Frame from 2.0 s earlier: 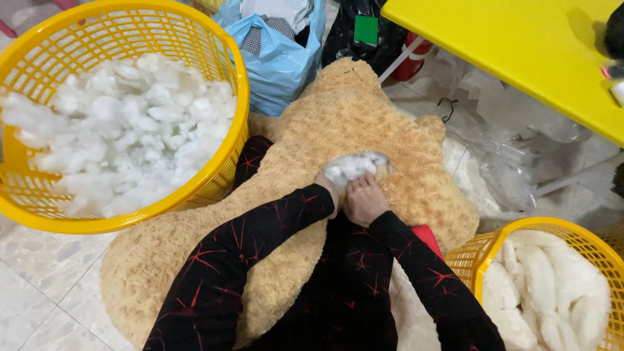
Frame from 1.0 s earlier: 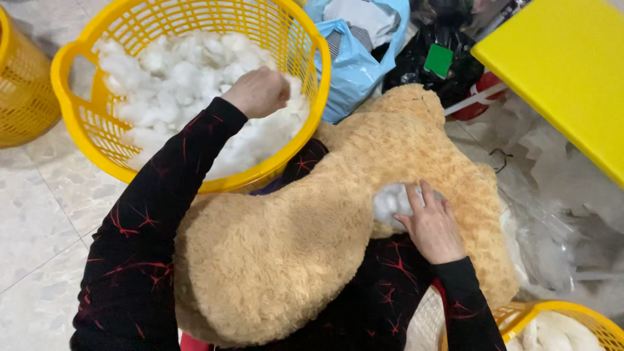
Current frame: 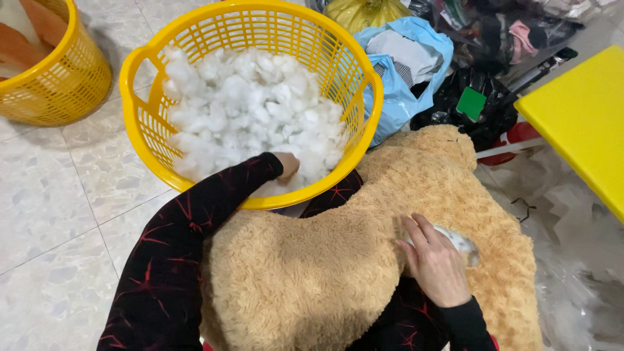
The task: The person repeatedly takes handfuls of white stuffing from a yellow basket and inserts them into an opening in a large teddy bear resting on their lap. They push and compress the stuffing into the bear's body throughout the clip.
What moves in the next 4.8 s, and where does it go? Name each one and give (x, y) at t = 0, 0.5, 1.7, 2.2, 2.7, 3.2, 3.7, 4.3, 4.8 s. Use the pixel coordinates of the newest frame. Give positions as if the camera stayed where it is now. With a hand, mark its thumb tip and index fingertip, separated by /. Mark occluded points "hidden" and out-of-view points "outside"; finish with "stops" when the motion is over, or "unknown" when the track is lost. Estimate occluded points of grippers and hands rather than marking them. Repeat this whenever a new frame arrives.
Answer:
large tan teddy bear: (382, 213) (384, 211) (396, 244) (400, 215) (387, 210) (382, 241) (389, 211) (387, 203) (385, 212)
handful of white stuffing: (298, 174) (273, 73) (468, 246) (484, 250) (459, 239) (454, 237) (425, 232) hidden hidden
left hand: (282, 181)/(281, 177) (278, 85)/(274, 75) (447, 227)/(454, 221) (399, 262)/(420, 239) (391, 251)/(388, 239) (433, 214)/(440, 212) (385, 260)/(400, 243) (409, 242)/(408, 242) (289, 152)/(293, 126)
right hand: (400, 243)/(408, 219) (401, 239)/(406, 226) (490, 260)/(496, 255) (494, 254)/(501, 249) (454, 253)/(467, 237) (476, 254)/(482, 250) (409, 264)/(410, 239) (440, 263)/(441, 253) (427, 247)/(428, 229)

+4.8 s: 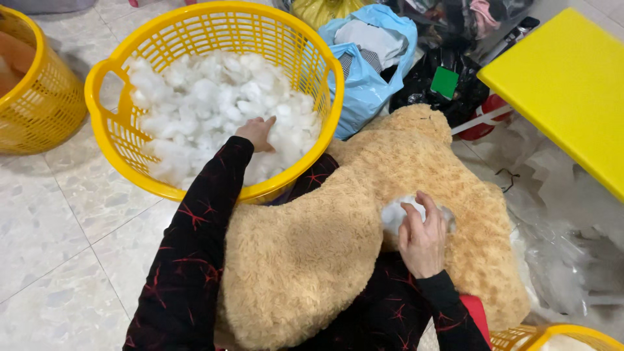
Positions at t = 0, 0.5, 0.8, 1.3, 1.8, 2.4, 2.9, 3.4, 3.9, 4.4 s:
large tan teddy bear: (363, 190) (360, 198) (360, 198) (360, 198) (360, 198) (371, 201) (367, 206) (368, 224) (378, 187) (377, 186)
handful of white stuffing: (280, 135) (290, 94) (298, 98) (317, 109) (306, 115) (472, 177) (444, 204) (442, 219) (432, 217) (434, 217)
tuft of white stuffing: hidden hidden hidden hidden (424, 159) (415, 212) hidden hidden hidden hidden
left hand: (272, 147)/(273, 122) (277, 91)/(277, 91) (287, 93)/(286, 95) (318, 144)/(309, 102) (312, 134)/(308, 115) (486, 172)/(482, 148) (430, 204)/(445, 193) (434, 214)/(431, 210) (414, 226)/(433, 208) (426, 220)/(455, 180)
right hand: (407, 220)/(405, 202) (380, 202)/(381, 186) (332, 168)/(347, 134) (324, 108)/(320, 103) (427, 167)/(421, 155) (407, 227)/(417, 222) (459, 231)/(458, 214) (473, 229)/(473, 225) (404, 239)/(416, 230) (441, 225)/(450, 210)

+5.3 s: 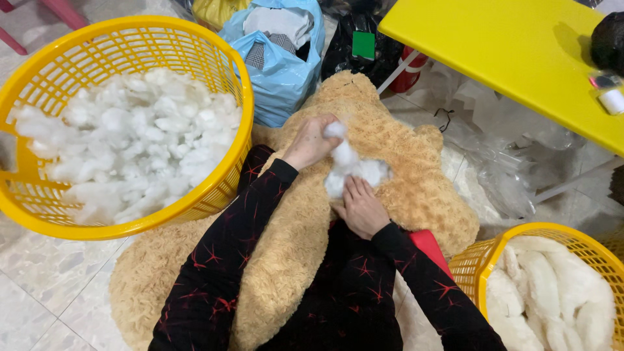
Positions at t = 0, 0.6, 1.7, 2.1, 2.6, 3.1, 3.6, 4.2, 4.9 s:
handful of white stuffing: (341, 144) (355, 151) (349, 175) (353, 165) hidden hidden hidden hidden hidden
handful of white stuffing: hidden hidden hidden hidden hidden hidden hidden (191, 103) (296, 106)
left hand: (339, 140)/(341, 129) (349, 151)/(353, 139) (339, 196)/(330, 184) (352, 201)/(353, 177) (352, 201)/(348, 191) (347, 213)/(342, 205) (175, 112)/(171, 102) (190, 106)/(192, 106) (289, 102)/(296, 102)
right hand: (339, 207)/(348, 184) (380, 184)/(384, 171) (347, 195)/(370, 180) (359, 198)/(366, 171) (347, 205)/(352, 202) (362, 209)/(358, 197) (220, 173)/(222, 158) (202, 201)/(207, 182) (308, 121)/(315, 95)

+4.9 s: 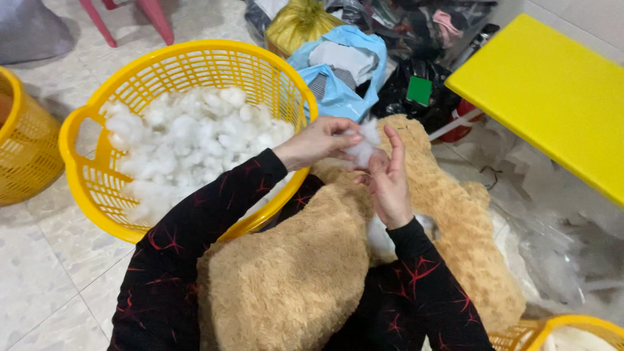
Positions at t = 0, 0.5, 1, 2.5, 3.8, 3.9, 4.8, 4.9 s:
large tan teddy bear: (351, 200) (357, 204) (351, 204) (326, 202) (355, 234) (361, 243) (356, 203) (351, 203)
yellow basket of loose stuffing: (191, 141) (191, 141) (191, 141) (188, 129) (192, 135) stops
handful of white stuffing: (363, 143) (410, 227) (389, 221) hidden hidden hidden hidden hidden
handful of white stuffing: hidden hidden hidden (253, 181) (431, 213) (437, 224) (409, 214) hidden
left hand: (357, 139)/(362, 138) (390, 237)/(395, 233) (372, 238)/(373, 221) (245, 180)/(249, 178) (415, 207)/(415, 208) (418, 220)/(416, 219) (387, 219)/(385, 216) (379, 204)/(377, 191)
right hand: (374, 161)/(384, 136) (422, 247)/(425, 221) (383, 240)/(411, 218) (265, 183)/(265, 164) (438, 216)/(435, 210) (445, 228)/(444, 218) (405, 239)/(412, 216) (390, 228)/(403, 208)

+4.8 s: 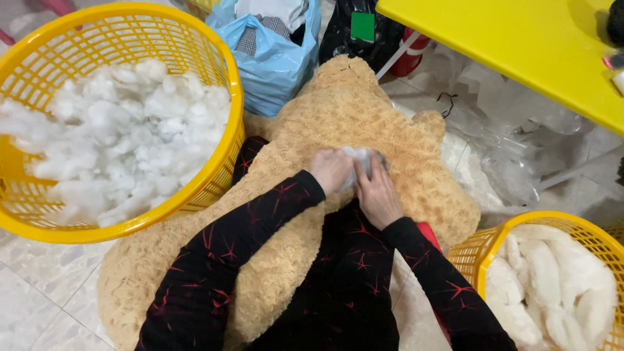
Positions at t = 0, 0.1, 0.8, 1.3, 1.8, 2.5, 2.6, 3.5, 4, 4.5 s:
large tan teddy bear: (302, 161) (297, 161) (315, 166) (317, 166) (307, 161) (306, 157) (306, 159) (302, 157) (310, 161) (306, 152)
left hand: (340, 171)/(339, 168) (327, 157)/(324, 145) (325, 151)/(324, 152) (316, 148)/(318, 145) (317, 143)/(313, 141) (375, 188)/(379, 167) (378, 186)/(391, 155) (366, 137)/(354, 96) (366, 171)/(364, 166) (338, 140)/(334, 134)
right hand: (356, 185)/(359, 162) (342, 178)/(351, 156) (305, 176)/(302, 168) (309, 176)/(305, 172) (346, 191)/(340, 186) (392, 150)/(414, 118) (396, 156)/(412, 122) (369, 161)/(389, 135) (399, 155)/(412, 137) (403, 160)/(405, 148)

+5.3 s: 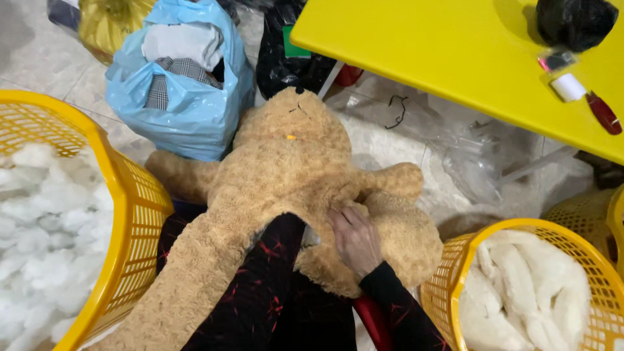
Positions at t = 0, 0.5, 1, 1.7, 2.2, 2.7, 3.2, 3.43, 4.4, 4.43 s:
large tan teddy bear: (252, 213) (233, 233) (220, 242) (220, 242) (236, 237) (231, 222) (222, 221) (226, 242) (220, 237) (220, 237)
handful of white stuffing: hidden hidden (116, 233) (214, 204) (310, 231) (281, 223) hidden hidden hidden hidden
left hand: (318, 208)/(316, 197) (247, 277)/(259, 253) (104, 254)/(104, 234) (195, 227)/(180, 206) (291, 243)/(291, 233) (260, 250)/(257, 241) (257, 246)/(257, 246) (208, 212)/(212, 207) (164, 200)/(164, 192) (162, 200)/(162, 193)
right hand: (334, 224)/(331, 214) (256, 216)/(256, 177) (81, 255)/(75, 240) (242, 188)/(237, 180) (325, 249)/(314, 230) (279, 253)/(295, 225) (289, 267)/(302, 237) (285, 255)/(287, 237) (290, 249)/(277, 241) (290, 249)/(278, 241)

